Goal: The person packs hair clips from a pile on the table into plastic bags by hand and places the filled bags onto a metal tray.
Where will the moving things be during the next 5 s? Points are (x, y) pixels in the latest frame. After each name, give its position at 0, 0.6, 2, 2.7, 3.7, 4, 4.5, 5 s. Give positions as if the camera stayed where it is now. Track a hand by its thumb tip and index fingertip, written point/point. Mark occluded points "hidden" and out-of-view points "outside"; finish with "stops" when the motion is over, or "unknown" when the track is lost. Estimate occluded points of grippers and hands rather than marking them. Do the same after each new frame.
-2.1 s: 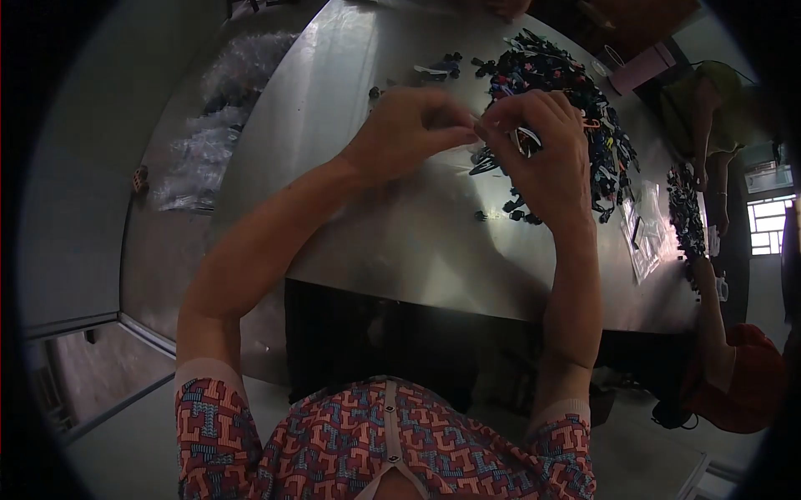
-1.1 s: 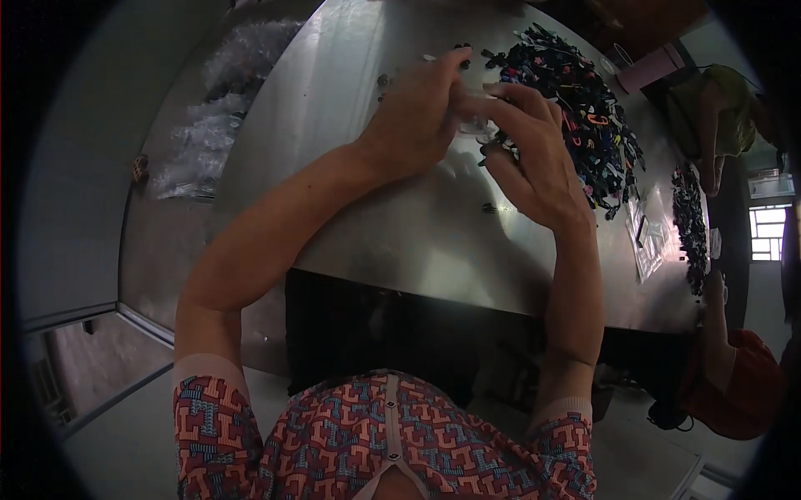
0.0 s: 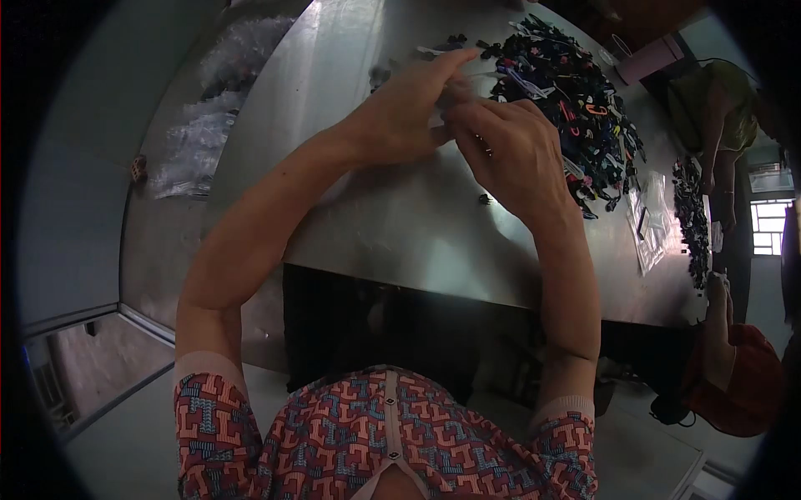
small clear plastic bag: (461, 97) (469, 96) (444, 54) (454, 85) (443, 48) (445, 48) (448, 54) (450, 82)
black snap hair clip: hidden hidden hidden hidden hidden (480, 115) (472, 98) (458, 87)
left hand: (452, 128)/(487, 55) (445, 112)/(475, 53) (421, 79)/(428, 27) (433, 101)/(449, 50) (424, 85)/(435, 34) (420, 87)/(429, 38) (424, 85)/(431, 36) (436, 103)/(450, 52)
right hand: (463, 131)/(458, 122) (458, 128)/(449, 118) (497, 113)/(490, 98) (470, 97)/(477, 80) (493, 107)/(490, 100) (484, 102)/(480, 90) (492, 98)/(496, 94) (482, 89)/(484, 74)

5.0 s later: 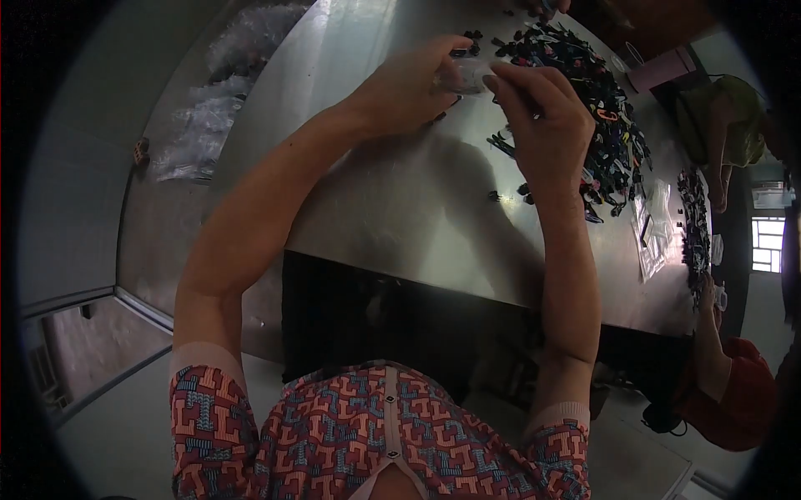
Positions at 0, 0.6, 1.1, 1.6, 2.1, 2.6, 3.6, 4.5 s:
small clear plastic bag: (466, 76) (464, 47) (462, 48) (459, 49) (466, 84) (490, 68) outside (198, 79)
dark blue snap hair clip: (439, 108) (439, 108) (448, 105) (503, 73) (466, 87) hidden hidden hidden
right hand: (499, 85)/(503, 70) (517, 68)/(519, 54) (471, 108)/(473, 94) (517, 87)/(517, 85) (490, 96)/(492, 91) (488, 100)/(486, 72) (460, 64)/(455, 38) (237, 255)/(231, 241)

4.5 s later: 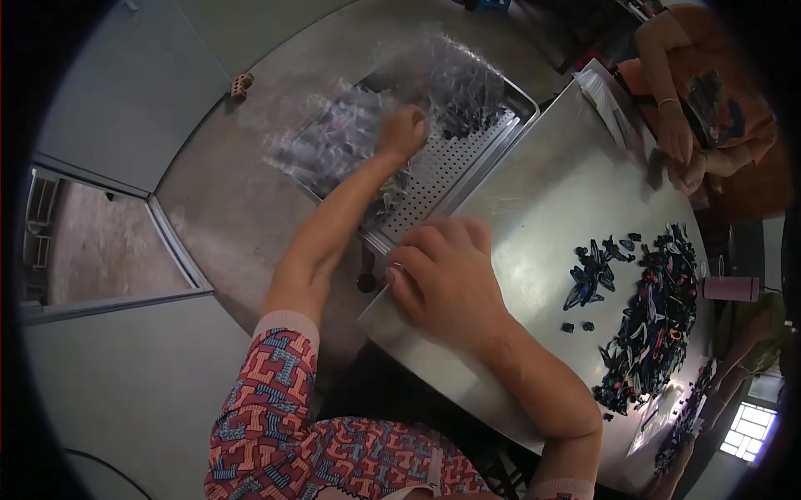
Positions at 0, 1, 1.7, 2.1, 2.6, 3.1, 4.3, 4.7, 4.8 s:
left hand: (421, 123)/(420, 116) (412, 161)/(410, 156) (400, 160)/(401, 155) (398, 161)/(400, 157) (403, 167)/(413, 162) (420, 150)/(426, 141) (408, 205)/(417, 192) (409, 211)/(416, 196) (408, 212)/(415, 198)
right hand: (399, 273)/(403, 259) (404, 306)/(398, 292) (412, 312)/(406, 298) (414, 312)/(408, 299) (418, 302)/(413, 290) (417, 295)/(417, 284) (429, 276)/(432, 270) stops

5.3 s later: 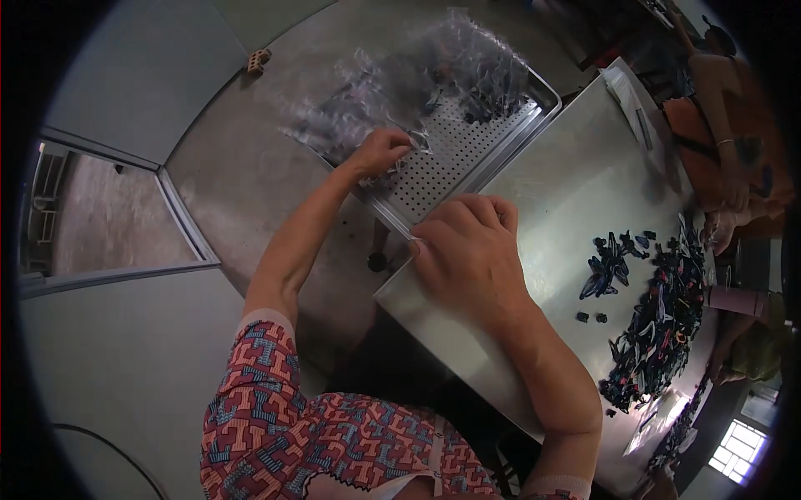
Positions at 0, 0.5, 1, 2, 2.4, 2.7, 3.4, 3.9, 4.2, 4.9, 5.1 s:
small clear plastic bag: hidden hidden hidden hidden hidden hidden (663, 410) (662, 422) (681, 420) (665, 326) (652, 325)
left hand: (408, 152)/(411, 146) (413, 121)/(403, 140) (415, 120)/(408, 122) (430, 85)/(426, 56) (574, 113)/(574, 78) (651, 253)/(653, 225) (653, 289)/(658, 276) (649, 290)/(652, 278) (651, 293)/(654, 280) (647, 311)/(640, 301) (645, 307)/(634, 300)
right hand: (429, 247)/(426, 237) (424, 245)/(423, 236) (422, 244)/(420, 233) (427, 258)/(439, 252) (604, 298)/(608, 286) (696, 383)/(700, 373) (662, 417)/(667, 417) (669, 425)/(673, 424) (694, 420)/(698, 420) (673, 330)/(690, 318) (680, 331)/(698, 320)

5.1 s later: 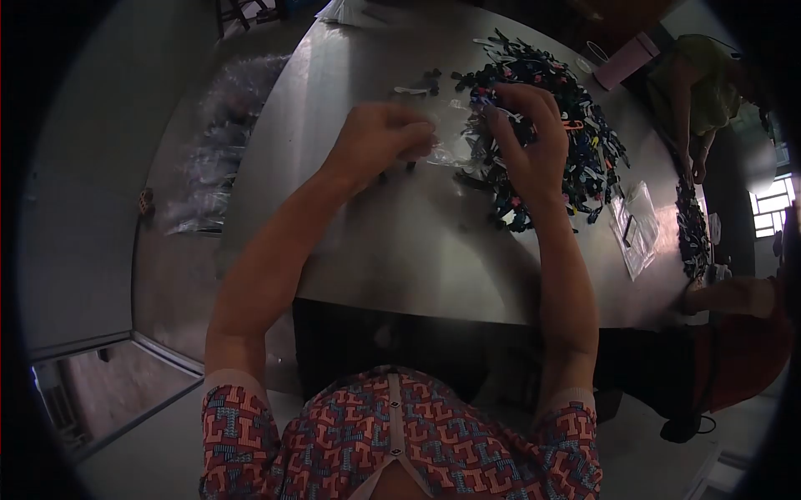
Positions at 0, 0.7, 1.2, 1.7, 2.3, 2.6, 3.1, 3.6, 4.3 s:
small clear plastic bag: (452, 135) (443, 116) (453, 110) (434, 139) (450, 139) (443, 146) (437, 119) (434, 134) (436, 130)
left hand: (429, 129)/(426, 132) (435, 123)/(427, 117) (430, 127)/(430, 123) (433, 139)/(430, 135) (435, 148)/(428, 143) (433, 143)/(425, 139) (428, 130)/(424, 85) (424, 144)/(438, 84) (439, 158)/(446, 98)
right hand: (488, 114)/(498, 88) (467, 131)/(470, 112) (482, 116)/(486, 101) (455, 135)/(448, 103) (467, 133)/(464, 95) (469, 139)/(468, 132) (472, 134)/(466, 126) (457, 171)/(436, 142) (444, 163)/(441, 156)

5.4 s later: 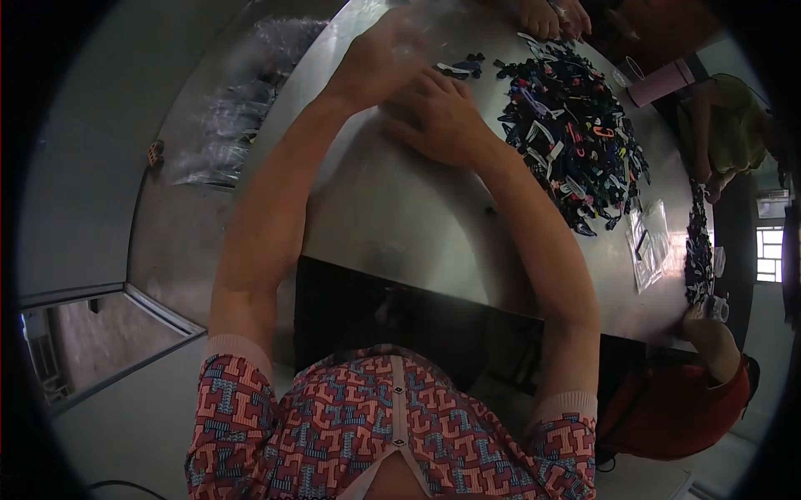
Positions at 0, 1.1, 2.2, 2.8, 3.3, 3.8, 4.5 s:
small clear plastic bag: (428, 27) (457, 69) (476, 104) (474, 101) (474, 102) (474, 101) (481, 107)
bunch of dark hair clips: (408, 112) (502, 145) (496, 147) stops
dark snap hair clip: hidden (515, 149) (482, 110) (461, 118) (460, 120) (460, 120) hidden
small black hair clip: hidden hidden hidden hidden hidden (495, 131) (546, 94)
left hand: (428, 73)/(437, 23) (445, 102)/(459, 62) (464, 132)/(481, 87) (465, 128)/(485, 88) (462, 129)/(483, 89) (462, 130)/(483, 89) (468, 142)/(491, 97)
right hand: (402, 117)/(395, 89) (522, 146)/(526, 137) (506, 113)/(504, 98) (510, 137)/(510, 126) (506, 137)/(505, 130) (501, 136)/(497, 125) (545, 100)/(544, 90)

